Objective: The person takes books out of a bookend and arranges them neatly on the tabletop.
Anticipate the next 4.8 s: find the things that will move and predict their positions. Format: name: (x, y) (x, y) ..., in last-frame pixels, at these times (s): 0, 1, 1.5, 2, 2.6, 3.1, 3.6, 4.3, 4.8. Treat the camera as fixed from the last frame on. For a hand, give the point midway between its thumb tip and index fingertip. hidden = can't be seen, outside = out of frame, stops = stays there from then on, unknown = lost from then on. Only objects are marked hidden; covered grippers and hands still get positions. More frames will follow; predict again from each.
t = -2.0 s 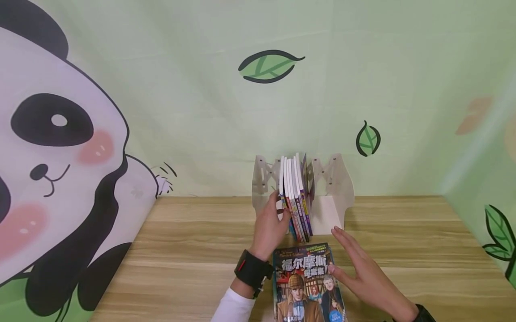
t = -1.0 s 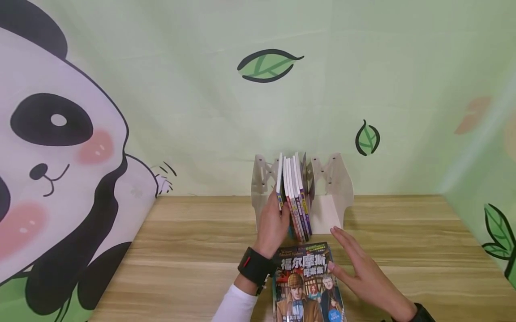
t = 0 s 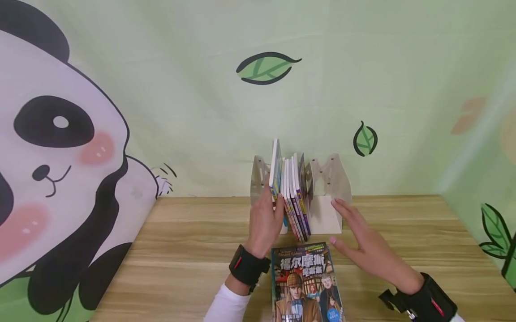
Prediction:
blue and yellow cartoon book: (276, 175) (271, 168) (267, 164) (263, 156) (264, 156) (270, 176) (283, 199) (292, 218) (295, 222)
left hand: (271, 181) (266, 178) (260, 175) (250, 174) (249, 180) (252, 198) (259, 217) (265, 230) (262, 230)
right hand: (323, 215) (318, 187) (317, 182) unknown

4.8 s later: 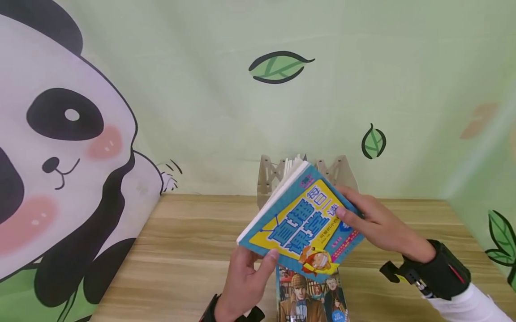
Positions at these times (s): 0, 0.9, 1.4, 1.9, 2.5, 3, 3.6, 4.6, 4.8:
blue and yellow cartoon book: (305, 223) (322, 224) (328, 235) (326, 244) (323, 252) (318, 261) (316, 269) (314, 282) (314, 285)
left hand: (272, 229) (286, 228) (290, 228) (289, 230) (286, 226) (281, 226) (281, 234) (282, 246) (281, 248)
right hand: (321, 199) (344, 210) (345, 223) (341, 231) (337, 230) (331, 237) (326, 244) (324, 260) (324, 265)

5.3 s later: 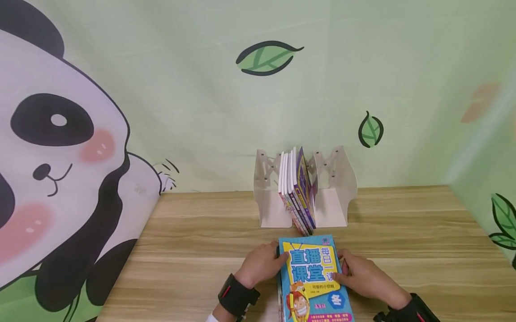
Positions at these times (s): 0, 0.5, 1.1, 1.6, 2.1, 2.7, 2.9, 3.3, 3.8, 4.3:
left hand: (279, 241) (273, 235) (271, 227) (272, 217) (277, 196) (283, 191) (284, 191) (284, 187) (283, 185) (280, 184)
right hand: (324, 259) (323, 259) (324, 239) (317, 238) (319, 237) unknown

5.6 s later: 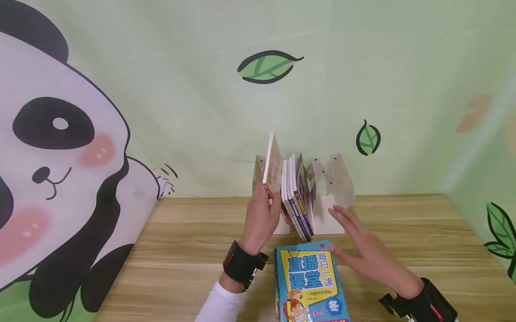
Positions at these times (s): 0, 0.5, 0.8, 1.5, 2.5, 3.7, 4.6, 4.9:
pink Journey to the West book: (273, 172) (270, 166) (268, 163) (258, 153) (267, 163) (290, 200) (292, 188) (295, 197)
left hand: (270, 176) (265, 172) (261, 171) (245, 169) (250, 187) (265, 219) (272, 220) (279, 230)
right hand: (320, 222) (321, 208) (318, 201) (318, 185) (302, 155) (300, 168) (319, 168) (321, 175)

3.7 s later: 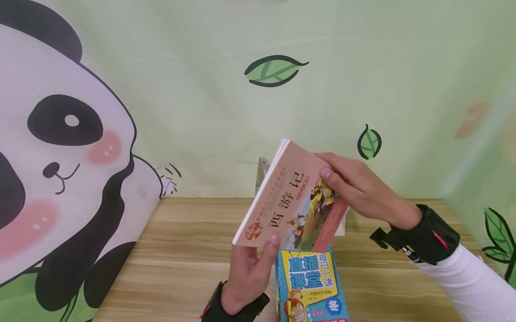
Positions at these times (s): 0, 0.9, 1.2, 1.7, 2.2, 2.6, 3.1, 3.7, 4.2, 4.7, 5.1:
pink Journey to the West book: (294, 199) (296, 187) (299, 196) (308, 201) (315, 212) (317, 225) (317, 238) (316, 250) (315, 256) (314, 266) (313, 275)
left hand: (270, 216) (276, 218) (283, 228) (277, 222) (275, 219) (278, 226) (281, 237) (281, 246) (281, 252) (280, 262) (279, 269)
right hand: (304, 169) (322, 168) (324, 175) (333, 188) (338, 202) (338, 213) (335, 223) (333, 231) (329, 236) (325, 242) (324, 254)

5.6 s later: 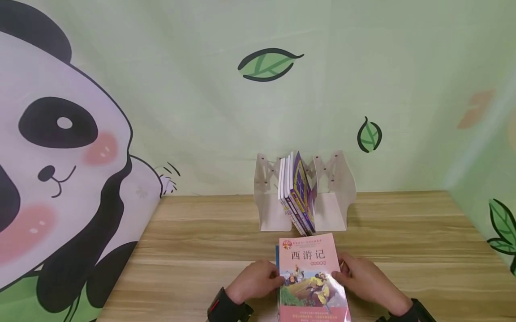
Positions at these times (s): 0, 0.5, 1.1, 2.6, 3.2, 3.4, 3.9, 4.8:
purple book with yellow lettering: (281, 195) (281, 195) (281, 195) (280, 194) (280, 193) (280, 193) (278, 192) (274, 180)
left hand: (277, 274) (277, 277) (276, 264) (285, 200) (286, 199) (286, 199) (283, 196) (275, 193)
right hand: (324, 261) (326, 265) (325, 256) (324, 239) (324, 239) (324, 238) (323, 237) (326, 210)

